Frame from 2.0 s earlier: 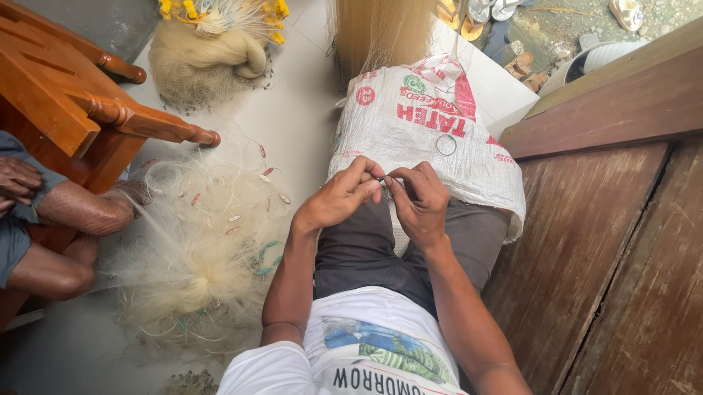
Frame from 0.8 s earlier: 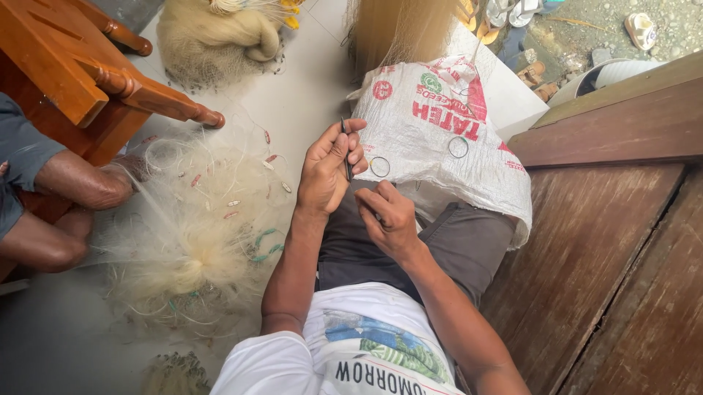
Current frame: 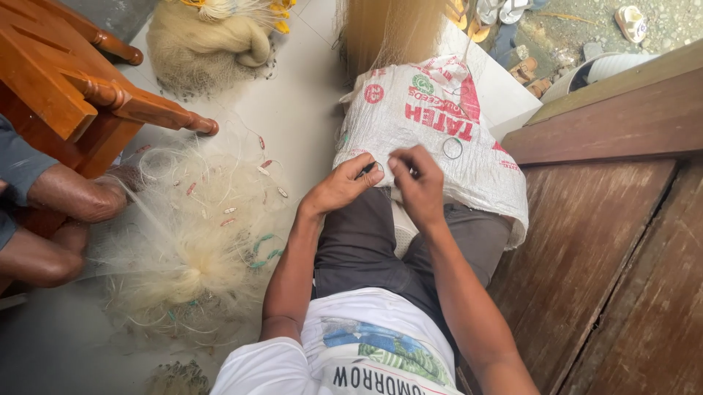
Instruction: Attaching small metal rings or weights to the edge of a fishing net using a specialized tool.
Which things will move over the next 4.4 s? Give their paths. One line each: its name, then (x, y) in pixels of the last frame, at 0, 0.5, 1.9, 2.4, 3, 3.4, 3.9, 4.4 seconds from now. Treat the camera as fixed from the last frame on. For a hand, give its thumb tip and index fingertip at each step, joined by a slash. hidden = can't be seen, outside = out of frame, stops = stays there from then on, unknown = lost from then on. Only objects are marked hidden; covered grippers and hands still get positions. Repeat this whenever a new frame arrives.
slim black hand tool: (368, 169) (319, 173) (306, 157) (310, 152) (322, 155) (326, 156) (320, 154) (308, 148)
fine mesh fishing net: (379, 71) (380, 61) (355, 118) (351, 128) (354, 168) (357, 169) (345, 178) (345, 178)
left hand: (380, 173)/(376, 178) (340, 173)/(333, 175) (321, 141)/(321, 145) (323, 139)/(325, 151) (343, 144)/(338, 144) (355, 155)/(345, 152) (341, 151)/(339, 154) (325, 144)/(328, 149)
right hand: (391, 159)/(392, 156) (394, 67)/(391, 70) (400, 170)/(408, 164) (401, 167)/(408, 161) (382, 175)/(389, 170) (385, 175)/(394, 168) (382, 186)/(394, 174) (382, 188)/(395, 178)

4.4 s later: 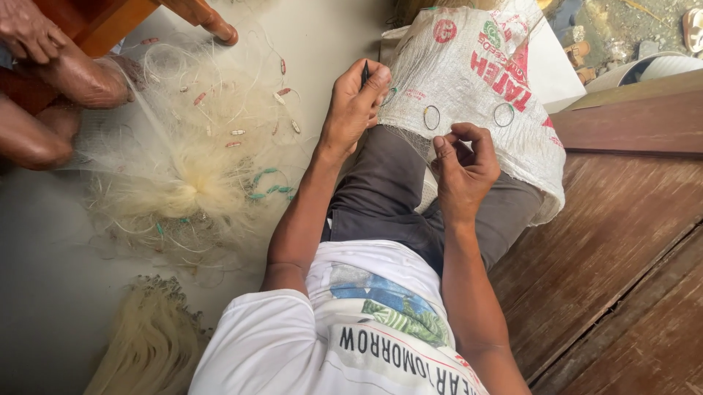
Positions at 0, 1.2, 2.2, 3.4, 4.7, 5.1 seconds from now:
slim black hand tool: (365, 76) (372, 68) (389, 93) (372, 85) stops
fine mesh fishing net: (398, 118) (399, 115) (415, 128) (412, 126) stops
left hand: (386, 74)/(386, 82) (383, 66)/(382, 81) (413, 104)/(403, 97) (381, 113)/(394, 63) (379, 103)/(389, 51) (383, 109)/(397, 55)
right hand: (435, 139)/(453, 130) (432, 156)/(409, 116) (448, 148)/(430, 120) (446, 153)/(436, 122) (433, 145)/(445, 144) (434, 140)/(445, 139)

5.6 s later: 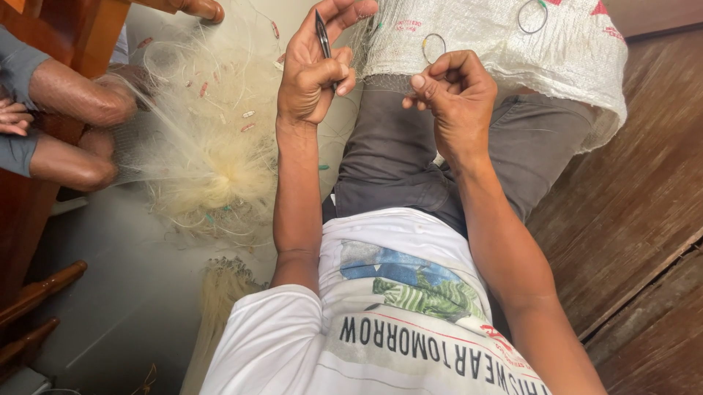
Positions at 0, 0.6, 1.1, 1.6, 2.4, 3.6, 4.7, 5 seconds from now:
slim black hand tool: (323, 38) (322, 40) (290, 46) (280, 67) (332, 46) (336, 45) (337, 38) (333, 32)
fine mesh fishing net: (379, 81) (375, 80) (366, 85) (368, 93) (392, 89) (397, 89) stops
metal ring with yellow tag: (434, 48) (434, 48) (434, 48) (409, 64) (420, 73) (417, 76) (398, 76) (397, 74)
left hand: (346, 70)/outside (341, 70)/(345, 3) (316, 80)/outside (318, 99)/(294, 3) (356, 73)/(355, 0) (358, 67)/(358, 6) (363, 60)/outside (360, 50)/outside
right hand: (415, 80)/(436, 74) (414, 82)/(435, 73) (410, 101)/(434, 91) (454, 110)/(476, 107) (452, 100)/(472, 97) (446, 96)/(465, 94) (440, 91)/(458, 89) (445, 91)/(465, 88)

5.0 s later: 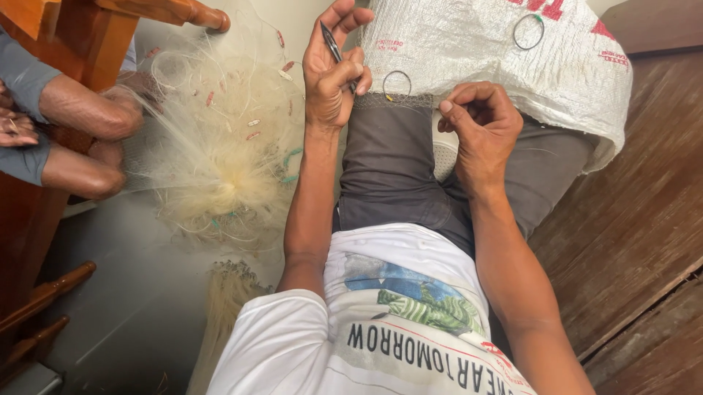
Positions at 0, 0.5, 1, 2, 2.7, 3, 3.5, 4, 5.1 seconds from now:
slim black hand tool: (333, 48) (338, 43) (338, 38) (389, 80) (348, 45) (348, 43) (343, 42) (337, 49) (345, 45)
fine mesh fishing net: (395, 101) (401, 101) (395, 104) (427, 101) (394, 104) (392, 103) (392, 106) (391, 107) (404, 89)
metal ring with yellow tag: (397, 86) (394, 86) (388, 91) hidden (380, 86) (379, 86) (379, 89) (379, 91) (383, 80)
left hand: (359, 65)/(346, 2) (366, 62)/outside (365, 51)/outside (408, 92)/(430, 51) (376, 49)/(363, 54) (378, 47)/(359, 52) (373, 50)/(354, 49) (366, 55)/(348, 53) (378, 56)/(366, 43)
right hand: (442, 105)/(461, 102) (454, 103)/(473, 101) (457, 103)/(476, 102) (462, 102)/(480, 100) (454, 103)/(470, 103) (454, 102)/(470, 102) (458, 98)/(472, 97) (451, 90)/(467, 88) (467, 81)/(481, 72)

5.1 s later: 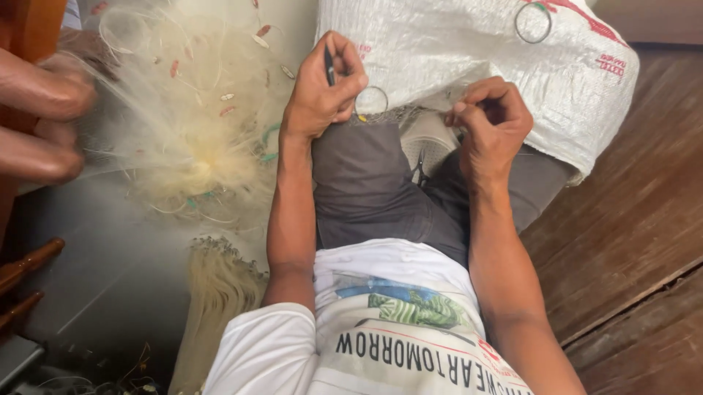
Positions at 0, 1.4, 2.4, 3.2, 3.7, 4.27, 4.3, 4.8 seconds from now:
slim black hand tool: (330, 68) (327, 90) (321, 65) (321, 74) (319, 66) (324, 66) stops
black-handled scissors: (420, 169) (420, 169) (420, 169) (434, 154) (535, 256) (459, 256) stops
fine mesh fishing net: (393, 116) (377, 136) (374, 111) (360, 120) (369, 111) stops
metal ring with yellow tag: (371, 103) (362, 122) (368, 100) stops
left hand: (365, 80)/(352, 66) (289, 66)/(355, 69) (326, 42)/(334, 44) (328, 51)/(339, 50) (327, 42)/(336, 42) (331, 42)/(341, 43) stops
right hand: (459, 108)/(474, 102) (439, 99)/(457, 93) (464, 181)/(467, 180) (431, 155)/(435, 146) (575, 250)/(559, 235) (473, 268)/(474, 257) (475, 272)/(476, 260) (459, 268)/(470, 246)

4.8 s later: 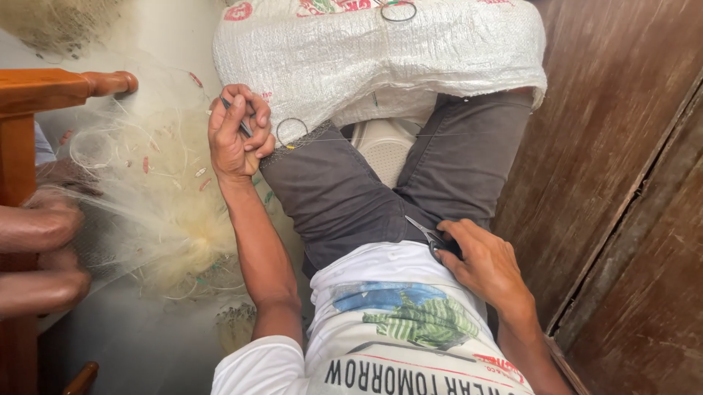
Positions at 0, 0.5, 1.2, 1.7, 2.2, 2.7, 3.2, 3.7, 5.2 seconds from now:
slim black hand tool: (238, 120) (237, 120) (235, 121) (236, 123) (238, 123) (235, 132) (232, 114) (196, 109) (129, 214)
black-handled scissors: (435, 239) (473, 200) (466, 159) (477, 173) (475, 161) (517, 168) (452, 148) (421, 139) hidden
white woven sack with red print: (379, 49) (379, 49) (379, 49) (379, 49) (379, 49) (379, 49) (379, 49) (324, 45) (226, 126)
fine mesh fishing net: (297, 143) (296, 142) (294, 143) (296, 144) (296, 144) (292, 145) (285, 132) (261, 125) (189, 223)
metal ring with yellow tag: (292, 132) (291, 133) (288, 133) (290, 134) (291, 135) (285, 137) (280, 124) (246, 124) (183, 211)
metal ring with green tag: (398, 11) (398, 11) (398, 11) (398, 11) (398, 11) (398, 11) (398, 11) outside (230, 94)
left hand: (237, 96)/(246, 95) (234, 97)/(244, 95) (233, 99)/(240, 97) (234, 102)/(241, 99) (234, 102)/(243, 101) (233, 108)/(238, 101) (228, 98)/(232, 87) (191, 94)/(195, 89) (119, 185)/(124, 188)
right hand: (440, 253)/(442, 228) (473, 212)/(466, 184) (476, 157)/(458, 153) (484, 174)/(468, 165) (482, 160)/(466, 155) (516, 168)/(515, 145) (465, 165)/(467, 155) (426, 142)/(426, 138) (340, 99)/(335, 93)

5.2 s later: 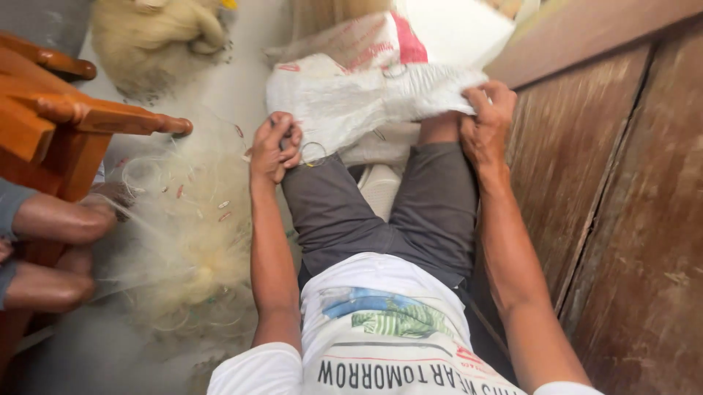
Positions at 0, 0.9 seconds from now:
slim black hand tool: (280, 140) (194, 185)
white woven sack with red print: (373, 97) (398, 155)
fine mesh fishing net: (313, 162) (284, 177)
metal ring with green tag: (393, 70) (440, 162)
left hand: (285, 118)/(285, 122) (201, 185)/(210, 180)
right hand: (461, 101)/(460, 95) (542, 236)/(527, 228)

